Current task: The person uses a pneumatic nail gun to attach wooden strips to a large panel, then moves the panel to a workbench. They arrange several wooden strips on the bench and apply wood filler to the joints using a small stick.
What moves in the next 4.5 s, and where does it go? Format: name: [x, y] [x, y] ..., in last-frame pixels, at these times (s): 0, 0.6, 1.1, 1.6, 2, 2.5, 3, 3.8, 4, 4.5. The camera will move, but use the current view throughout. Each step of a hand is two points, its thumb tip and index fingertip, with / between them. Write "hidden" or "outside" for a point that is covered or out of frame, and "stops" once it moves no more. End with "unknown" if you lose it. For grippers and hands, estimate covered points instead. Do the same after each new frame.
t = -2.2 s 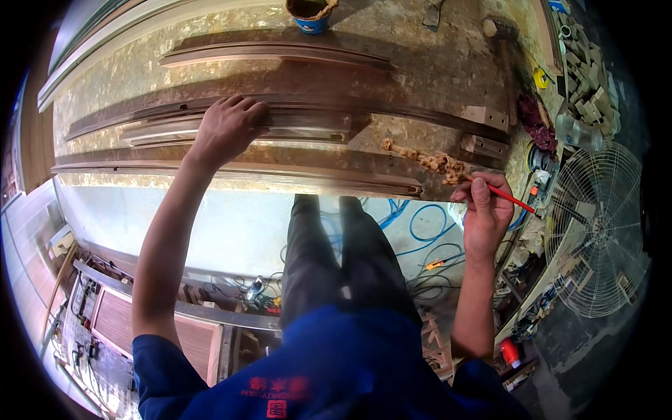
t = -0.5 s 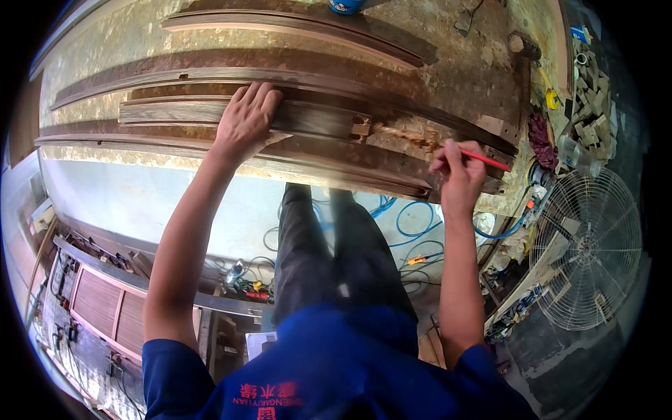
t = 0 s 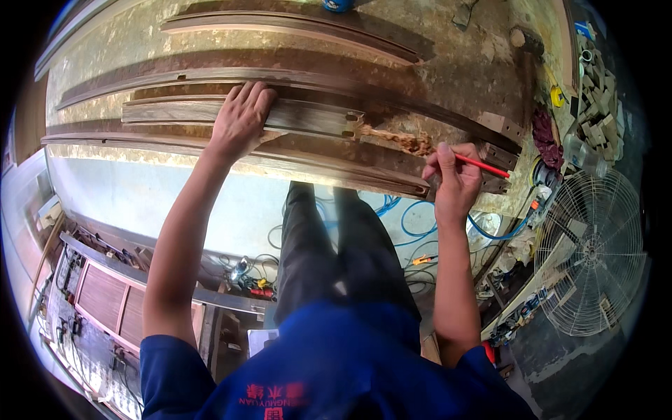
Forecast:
red-handled stick caked with filler: [436, 150] [462, 5] outside [463, 42] [440, 141] [392, 117] [383, 150] [431, 149] [436, 143] [376, 138]
blue cup of wood filler: [337, 3] [337, 3] outside [321, 18] [266, 96] [268, 100] [266, 102] [256, 106] [256, 108] [257, 117]
short wide wooden rail with notched ends: [244, 113] [235, 110] [229, 109] stops
left hand: [268, 115]/[272, 92] [287, 113]/[276, 83] [346, 9]/outside [313, 42]/[301, 6] [287, 120]/[272, 81] [286, 127]/[272, 89] [285, 128]/[272, 88] [282, 126]/[277, 101] [280, 129]/[276, 106] [278, 136]/[270, 100]
right hand: [445, 144]/[443, 153] [462, 6]/[460, 0] outside [499, 41]/[488, 43] [461, 138]/[459, 143] [391, 117]/[396, 122] [384, 151]/[387, 150] [439, 141]/[438, 154] [450, 137]/[445, 150] [375, 140]/[378, 135]

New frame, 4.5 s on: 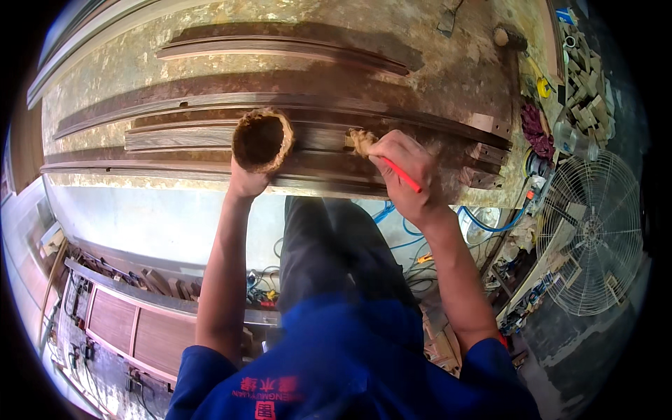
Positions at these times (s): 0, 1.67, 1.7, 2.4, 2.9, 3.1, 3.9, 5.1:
red-handled stick caked with filler: [378, 155] [568, 151] [567, 149] [556, 173] [560, 173] [565, 177] [562, 187] [541, 205]
blue cup of wood filler: [262, 141] [527, 98] [524, 98] [515, 87] stops
long grooved wooden strip: [252, 101] [252, 101] [252, 101] [299, 118] [260, 145] [253, 147] [241, 140] [237, 111]
left hand: [283, 157]/[273, 123] [503, 110]/[501, 82] [501, 108]/[500, 81] [436, 136]/[447, 120] [473, 171]/[488, 150] [468, 176]/[484, 154] [470, 164]/[484, 144] [468, 161]/[458, 129]
right hand: [377, 157]/[379, 153] [572, 154]/[569, 152] [571, 153]/[569, 150] [566, 177]/[562, 179] [568, 166]/[566, 173] [571, 169]/[568, 176] [570, 188]/[568, 191] [547, 207]/[545, 208]

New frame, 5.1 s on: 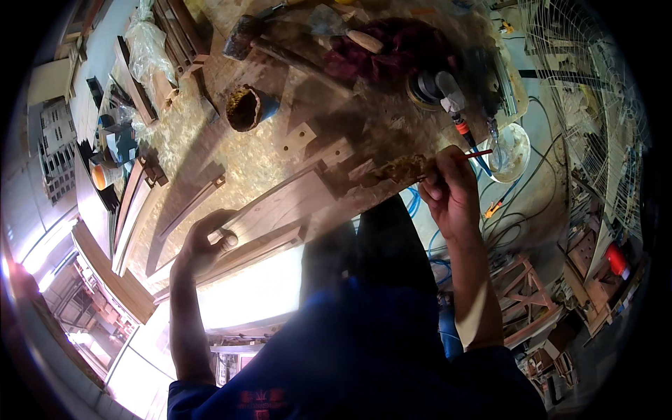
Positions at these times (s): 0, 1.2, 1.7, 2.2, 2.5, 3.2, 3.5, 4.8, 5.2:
red-handled stick caked with filler: [425, 165] [453, 140] [432, 106] [225, 233] [193, 325] [177, 290] [165, 266] [169, 249] [171, 239]
blue cup of wood filler: [250, 108] [250, 108] [250, 108] [222, 211] [209, 298] [192, 307] [200, 299] stops
long grooved wooden strip: [210, 237] [226, 230] [202, 235] stops
left hand: [238, 239]/[233, 213] [259, 204]/[255, 191] [266, 153]/[237, 130] [251, 218]/[218, 195] [226, 294]/[201, 286] [204, 303]/[193, 300] [211, 296]/[204, 292] [217, 302]/[210, 296] [216, 301]/[208, 294]
right hand: [444, 155]/[443, 158] [480, 130]/[482, 136] [458, 95]/[461, 103] [222, 254]/[230, 239] [195, 323]/[189, 325] [166, 287]/[170, 285] [158, 264]/[164, 264] [165, 249]/[169, 247] [163, 235]/[167, 235]

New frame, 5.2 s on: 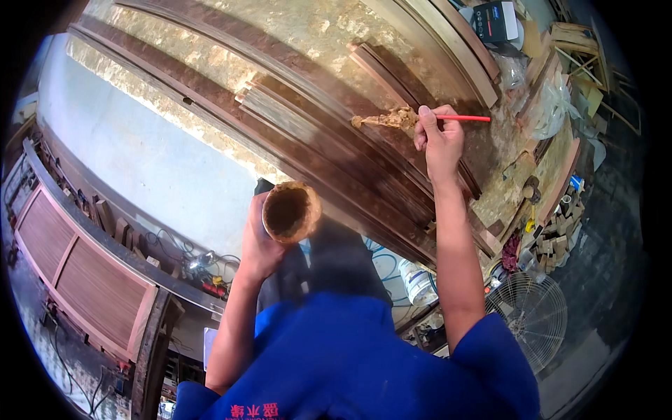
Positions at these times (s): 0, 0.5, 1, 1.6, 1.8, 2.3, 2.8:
red-handled stick caked with filler: [416, 119] [287, 227] [72, 85] [85, 8] hidden outside outside
blue cup of wood filler: [290, 213] [258, 193] [76, 154] [58, 50] [88, 5] outside outside
long grooved wooden strip: [362, 129] [362, 129] [362, 129] [362, 129] [362, 129] [362, 129] [322, 123]
left hand: [306, 229]/[283, 195] [279, 207]/[244, 168] [103, 160]/[89, 144] [71, 54]/[70, 46] [99, 8]/[98, 1] [101, 29]/[105, 14] [132, 15]/[138, 9]
right hand: [430, 108]/[433, 121] [282, 229]/[276, 222] [65, 74]/[72, 69] unknown

